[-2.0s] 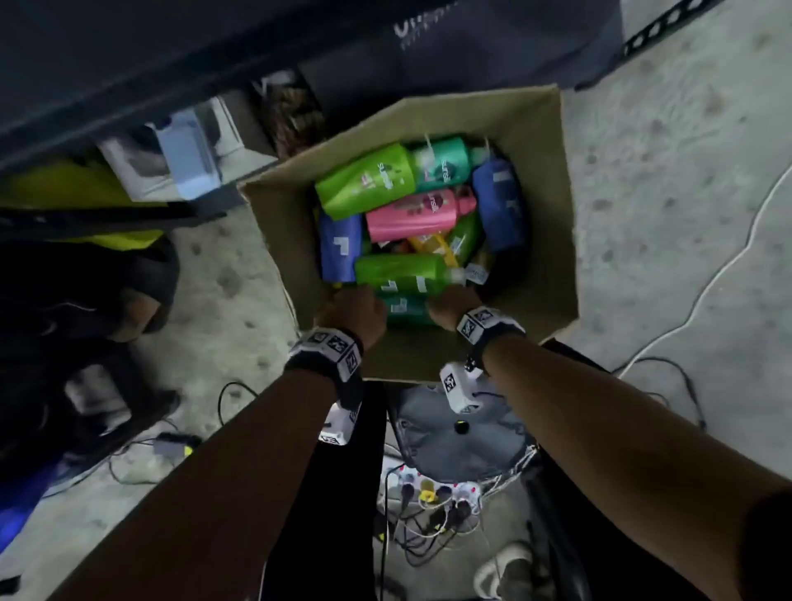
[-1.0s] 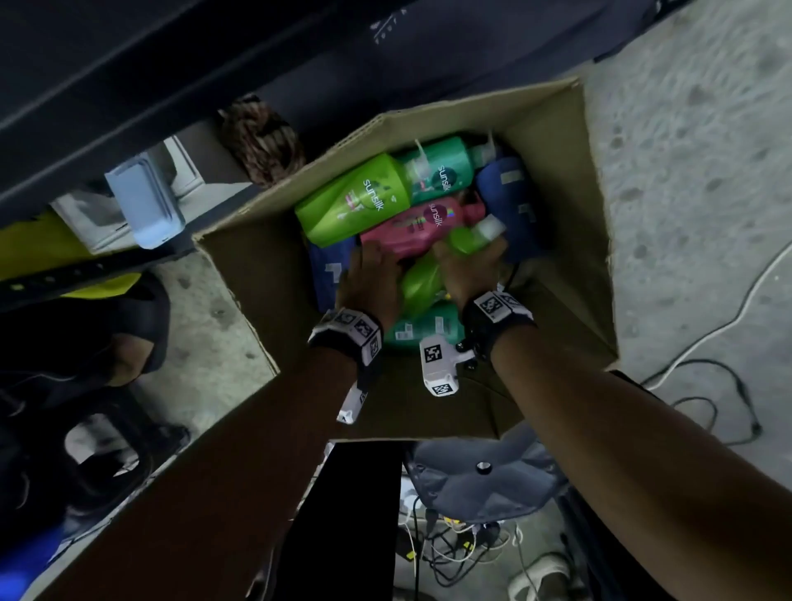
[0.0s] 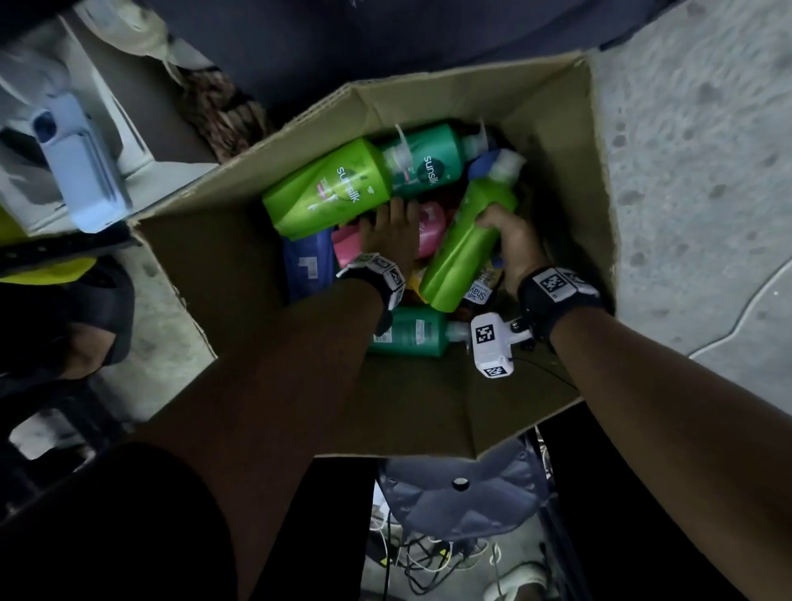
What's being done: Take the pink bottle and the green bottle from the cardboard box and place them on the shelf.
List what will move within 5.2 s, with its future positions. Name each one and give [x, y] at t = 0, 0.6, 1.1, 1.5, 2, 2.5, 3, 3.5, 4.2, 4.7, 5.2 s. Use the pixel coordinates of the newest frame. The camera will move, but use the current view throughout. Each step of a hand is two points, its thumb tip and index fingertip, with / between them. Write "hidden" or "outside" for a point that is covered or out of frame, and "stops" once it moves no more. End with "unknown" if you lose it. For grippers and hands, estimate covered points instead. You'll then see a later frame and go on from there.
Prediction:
pink pump bottle: [394, 233] [373, 296] [352, 393] [278, 525] outside hidden hidden hidden hidden hidden hidden
lime green pump bottle: [469, 238] [464, 308] [463, 415] outside hidden hidden hidden hidden hidden hidden hidden
left hand: [404, 245]/[405, 203] [388, 342]/[347, 289] [380, 411]/[314, 376] [305, 578]/[228, 503] outside unknown
right hand: [475, 222]/[469, 209] [455, 270]/[447, 264] [418, 355]/[451, 309] [374, 527]/[416, 437] unknown

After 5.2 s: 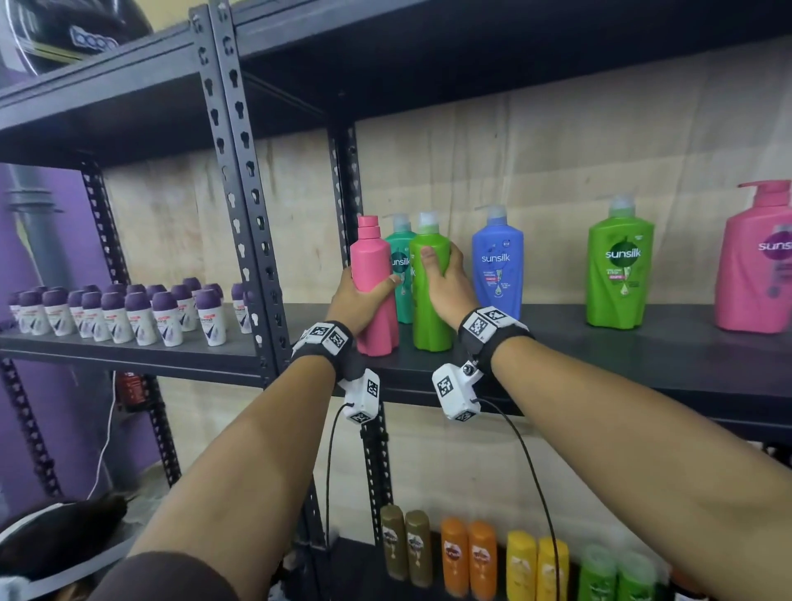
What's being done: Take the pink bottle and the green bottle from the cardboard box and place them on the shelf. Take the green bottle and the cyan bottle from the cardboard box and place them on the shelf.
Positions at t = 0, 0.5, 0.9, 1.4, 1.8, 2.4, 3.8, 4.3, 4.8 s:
left hand: [400, 275]/[373, 271] [386, 301]/[362, 286] [371, 327]/[373, 324] [429, 445]/[429, 451] [473, 582]/[467, 593] outside outside outside outside
right hand: [426, 244]/[442, 239] [433, 285]/[452, 258] [420, 341]/[425, 315] [467, 477]/[463, 484] outside outside outside outside outside

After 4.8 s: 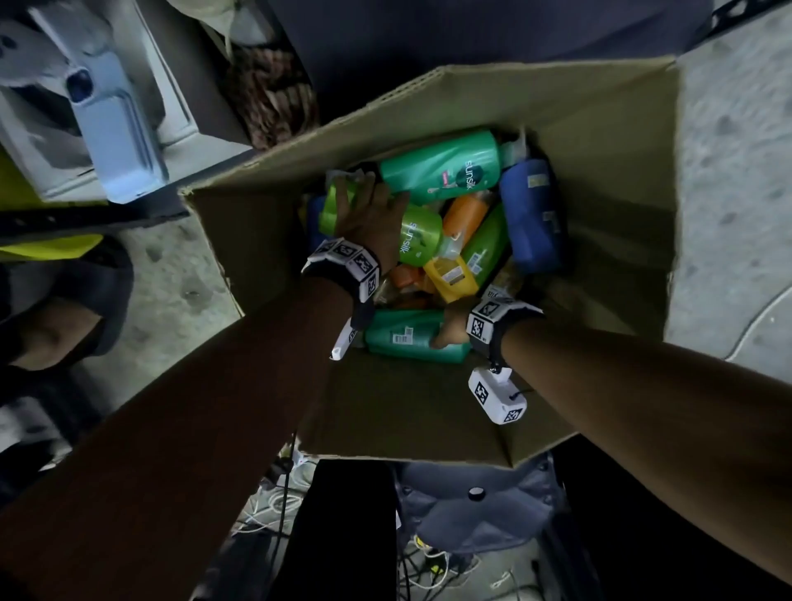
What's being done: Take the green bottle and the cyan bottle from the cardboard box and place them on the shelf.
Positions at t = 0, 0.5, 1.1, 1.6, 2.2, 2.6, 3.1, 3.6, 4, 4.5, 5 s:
lime green pump bottle: [390, 227] [399, 245] [351, 260] [361, 274] [359, 325] [363, 434] outside hidden hidden hidden hidden
cyan pump bottle: [417, 336] [422, 332] [423, 293] [423, 291] [461, 291] [514, 409] outside hidden hidden hidden hidden
left hand: [390, 244]/[400, 191] [406, 281]/[362, 216] [369, 282]/[321, 248] [378, 302]/[339, 266] [397, 324]/[339, 289] [425, 436]/[331, 372] outside unknown
right hand: [429, 344]/[452, 335] [438, 351]/[468, 302] [414, 276]/[448, 250] [401, 272]/[434, 252] [425, 250]/[444, 208] [479, 324]/[496, 312] outside/[621, 481] unknown

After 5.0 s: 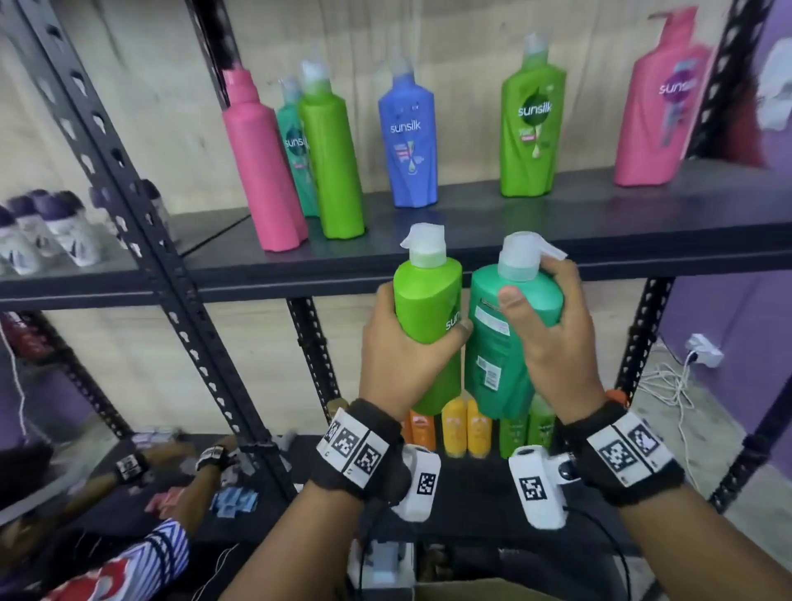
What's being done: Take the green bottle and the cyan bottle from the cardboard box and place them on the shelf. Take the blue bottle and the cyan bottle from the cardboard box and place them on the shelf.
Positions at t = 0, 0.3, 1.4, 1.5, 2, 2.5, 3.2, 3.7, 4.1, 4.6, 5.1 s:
lime green pump bottle: [429, 325] [402, 230] [391, 165] [392, 165] [394, 157] [394, 156] [395, 154] [395, 154] [395, 154] hidden hidden
cyan pump bottle: [510, 335] [519, 235] [466, 156] [461, 156] [453, 149] [453, 149] [453, 146] [453, 146] [453, 146] hidden hidden
left hand: [465, 325]/[421, 296] [446, 218]/[394, 190] [425, 140]/[384, 131] [424, 139]/[385, 131] [422, 138]/[380, 132] [412, 150]/[381, 145] [411, 205]/[407, 208] [440, 371]/[436, 375] [447, 483]/[435, 502] [434, 584]/outside outside
right hand: [510, 289]/[523, 265] [539, 166]/[552, 140] [439, 72]/[472, 65] [436, 74]/[466, 68] [428, 93]/[460, 81] [442, 124]/[467, 92] [449, 225]/[449, 228] [473, 375]/[469, 381] [479, 497]/[481, 510] outside outside

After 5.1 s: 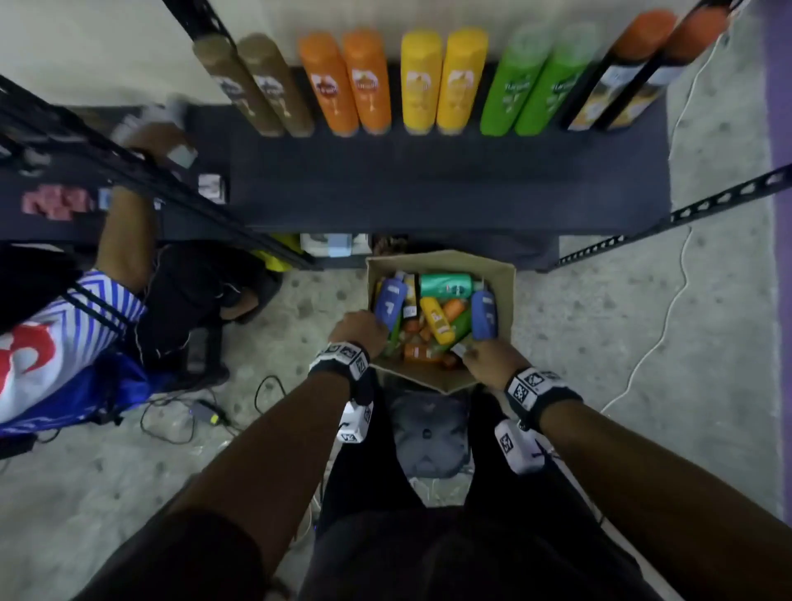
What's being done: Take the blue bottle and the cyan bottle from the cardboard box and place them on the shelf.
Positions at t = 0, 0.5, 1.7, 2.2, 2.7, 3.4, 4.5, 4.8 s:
blue pump bottle: [390, 301] [390, 301] [394, 291] [397, 293] [400, 295] [410, 317] [420, 330] [431, 324]
cyan pump bottle: [445, 286] [445, 286] [443, 280] [446, 284] [449, 288] [453, 324] [501, 352] [521, 355]
left hand: [382, 323]/[369, 337] [404, 323]/[390, 327] [403, 309]/[391, 300] unknown
right hand: [464, 352]/[481, 370] [461, 335]/[471, 348] [443, 269]/[445, 285] unknown

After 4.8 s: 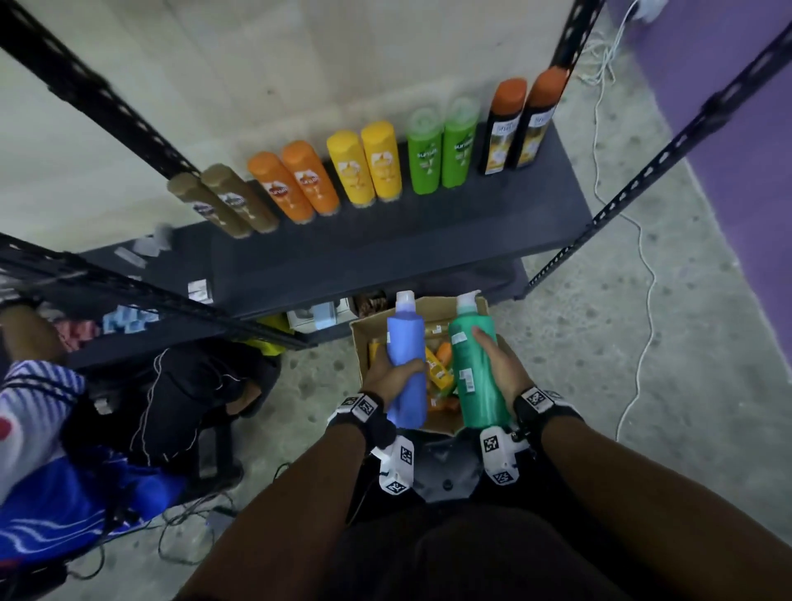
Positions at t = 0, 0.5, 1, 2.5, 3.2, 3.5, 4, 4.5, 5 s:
blue pump bottle: [406, 364] [419, 295] [452, 198] hidden hidden hidden hidden hidden hidden
cyan pump bottle: [478, 367] [509, 305] [562, 205] hidden hidden hidden hidden hidden hidden
left hand: [425, 365]/[403, 349] [448, 283]/[419, 265] [494, 181]/[460, 145] unknown
right hand: [472, 329]/[467, 337] [505, 262]/[501, 260] [567, 144]/[571, 115] unknown

